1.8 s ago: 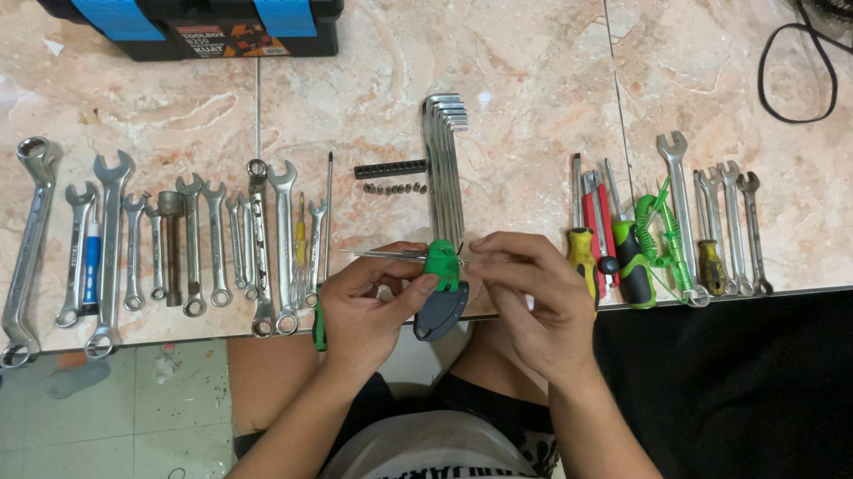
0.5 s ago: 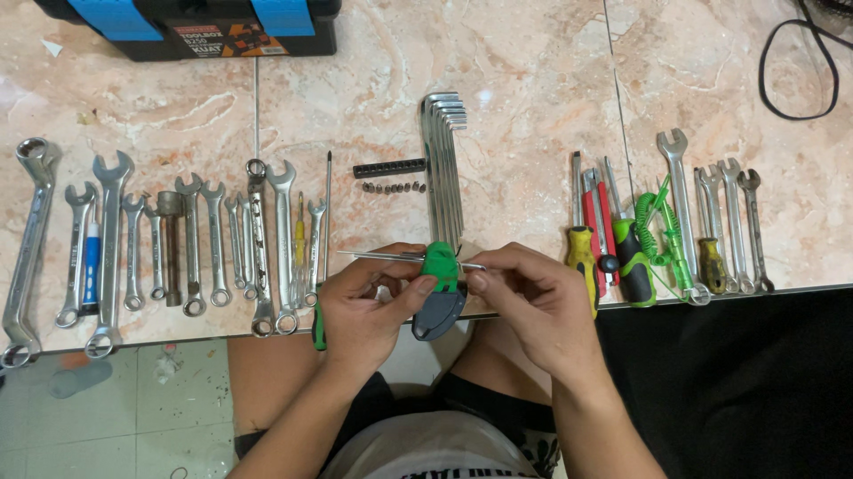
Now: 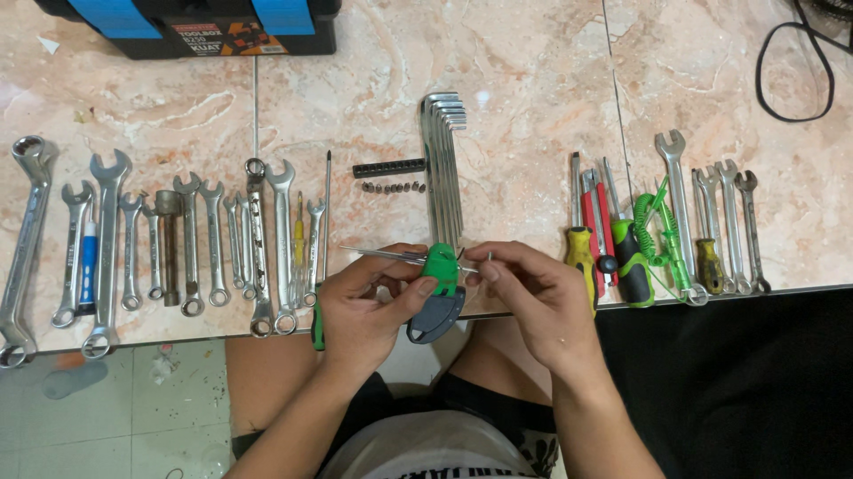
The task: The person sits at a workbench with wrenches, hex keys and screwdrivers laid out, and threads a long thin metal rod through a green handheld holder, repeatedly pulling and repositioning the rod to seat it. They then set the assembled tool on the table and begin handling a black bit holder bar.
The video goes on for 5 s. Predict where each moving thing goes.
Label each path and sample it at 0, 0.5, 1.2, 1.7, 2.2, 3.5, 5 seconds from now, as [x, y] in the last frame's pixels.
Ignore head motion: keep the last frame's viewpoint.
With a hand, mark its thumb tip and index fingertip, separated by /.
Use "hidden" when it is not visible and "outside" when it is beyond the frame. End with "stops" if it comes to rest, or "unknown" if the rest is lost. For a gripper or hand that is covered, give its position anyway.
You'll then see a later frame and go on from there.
green and dark grey hex key holder: [439, 289] [441, 290] [440, 291] [439, 288] [439, 288] [437, 290] [413, 451]
thin silver hex key: [465, 269] [468, 270] [469, 270] [466, 265] [467, 265] [466, 269] [443, 429]
left hand: [429, 283]/[419, 268] [431, 283]/[422, 264] [431, 284]/[420, 266] [428, 284]/[418, 261] [428, 283]/[417, 258] [426, 287]/[417, 268] [402, 443]/[386, 419]
right hand: [489, 272]/[474, 254] [483, 281]/[473, 263] [506, 276]/[493, 252] [502, 263]/[492, 241] [505, 275]/[496, 251] [496, 276]/[478, 257] [483, 445]/[472, 406]

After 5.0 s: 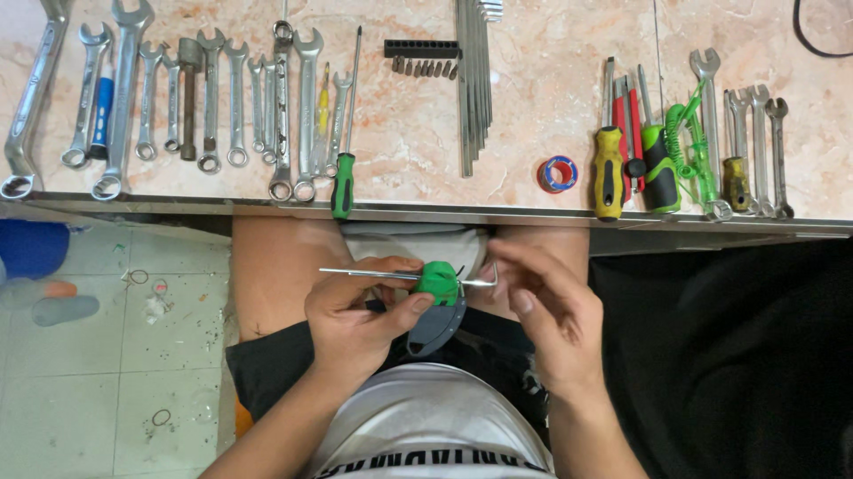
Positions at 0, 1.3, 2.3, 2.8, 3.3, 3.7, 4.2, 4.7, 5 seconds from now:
green and dark grey hex key holder: [437, 303] [469, 148] [468, 147] [469, 145] [465, 141] stops
thin silver hex key: [471, 282] [496, 138] [496, 135] [497, 133] [494, 127] [495, 120] stops
left hand: [426, 295]/[412, 268] [460, 141]/[460, 121] [457, 140]/[457, 122] [458, 138]/[459, 121] [455, 132]/[456, 120] [454, 130]/[456, 114] [456, 132]/[457, 118] [456, 130]/[455, 113] [453, 129]/[454, 105]
right hand: [514, 295]/[505, 256] [521, 146]/[519, 126] [523, 148]/[519, 127] [540, 126]/[501, 133] [545, 124]/[511, 118] [522, 146]/[517, 135] [515, 130]/[519, 110] [516, 125]/[513, 109] [557, 117]/[553, 89]

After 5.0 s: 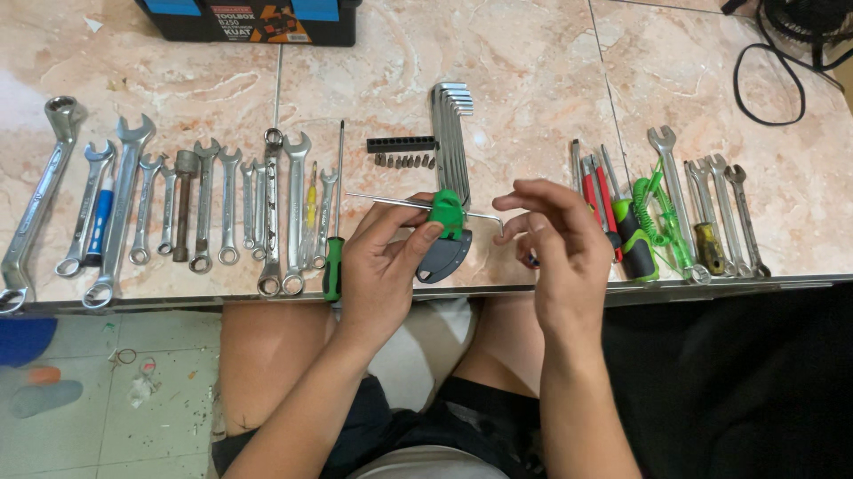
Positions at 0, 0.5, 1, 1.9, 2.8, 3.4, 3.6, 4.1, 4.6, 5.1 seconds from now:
green and dark grey hex key holder: [446, 233] [450, 235] [446, 234] [451, 238] [452, 241] [448, 238] [452, 240] [452, 241] [453, 243] [456, 248]
thin silver hex key: [472, 214] [475, 217] [473, 214] [478, 218] [481, 223] [476, 219] [479, 222] [480, 224] [481, 224] [485, 230]
left hand: [434, 227]/[434, 205] [438, 230]/[437, 206] [436, 227]/[436, 205] [441, 231]/[441, 209] [442, 233]/[441, 216] [437, 232]/[436, 205] [441, 232]/[440, 207] [441, 234]/[439, 211] [443, 236]/[440, 214] [446, 240]/[444, 217]
right hand: [529, 214]/[522, 191] [519, 215]/[521, 181] [509, 229]/[504, 216] [508, 227]/[518, 212] [529, 214]/[513, 193] [517, 228]/[506, 204] [510, 224]/[498, 214] [517, 224]/[532, 192] [522, 234]/[526, 210] [529, 219]/[517, 220]

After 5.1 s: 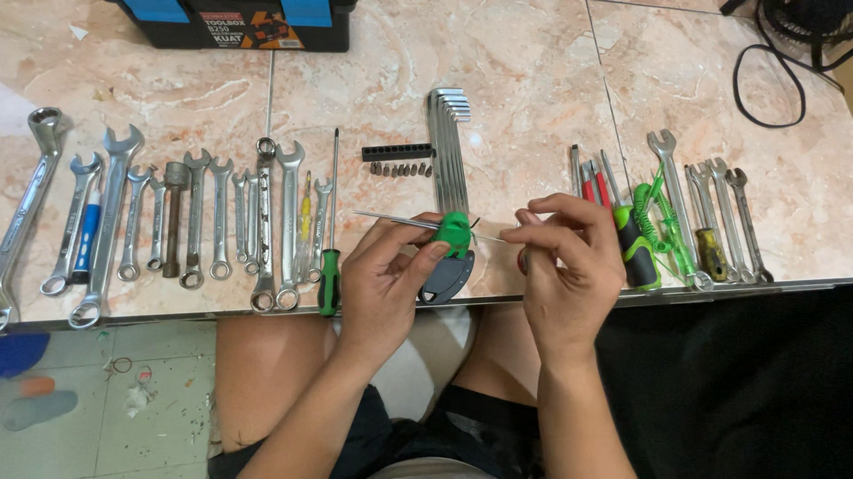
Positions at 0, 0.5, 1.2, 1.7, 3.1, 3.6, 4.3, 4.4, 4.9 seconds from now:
thin silver hex key: [481, 237] [478, 228] [479, 231] [478, 227] [480, 220] stops
left hand: [442, 246]/[440, 223] [437, 243]/[436, 224] [438, 242]/[436, 219] [433, 239]/[433, 219] [435, 236]/[387, 210] stops
right hand: [526, 225]/[514, 226] [511, 245]/[509, 230] [536, 227]/[512, 214] [524, 240]/[506, 241] [521, 231]/[513, 222] [503, 234]/[503, 213] [516, 229]/[519, 213] [520, 232]/[538, 200] [519, 241]/[521, 212]

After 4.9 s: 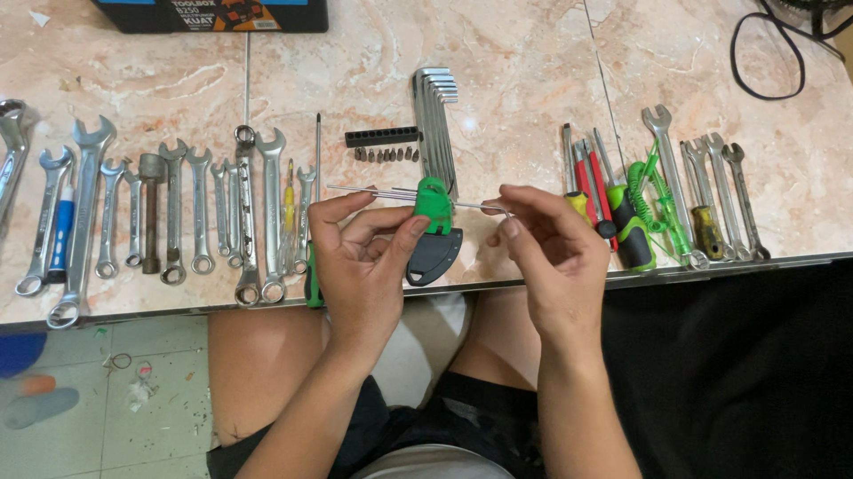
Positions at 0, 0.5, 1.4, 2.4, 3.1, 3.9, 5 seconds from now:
left hand: [418, 222]/[369, 199] [416, 224]/[373, 201] [418, 224]/[380, 204] [416, 225]/[382, 202] [414, 224]/[381, 205] [419, 227]/[391, 206] [415, 223]/[391, 203]
right hand: [508, 227]/[509, 196] [507, 220]/[499, 199] [509, 213]/[504, 194] [514, 207]/[496, 207] [548, 219]/[510, 199] [518, 212]/[508, 209] [516, 224]/[513, 204]

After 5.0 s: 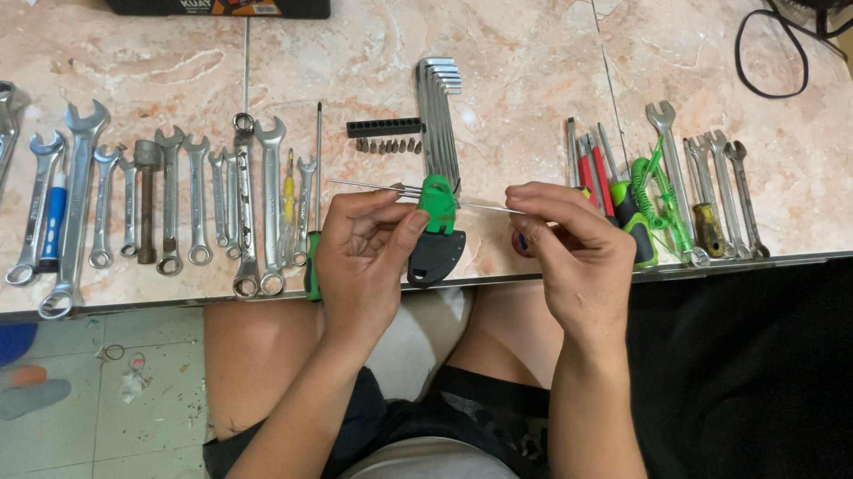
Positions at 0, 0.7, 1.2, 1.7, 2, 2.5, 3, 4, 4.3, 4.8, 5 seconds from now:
right hand: [520, 221]/[517, 201] [537, 222]/[535, 213] [525, 214]/[527, 196] [523, 220]/[524, 203] [551, 213]/[542, 183] [539, 222]/[571, 175] [548, 219]/[543, 192] [540, 224]/[542, 202] [539, 219]/[529, 203] [540, 215]/[520, 207] [538, 219]/[531, 203]

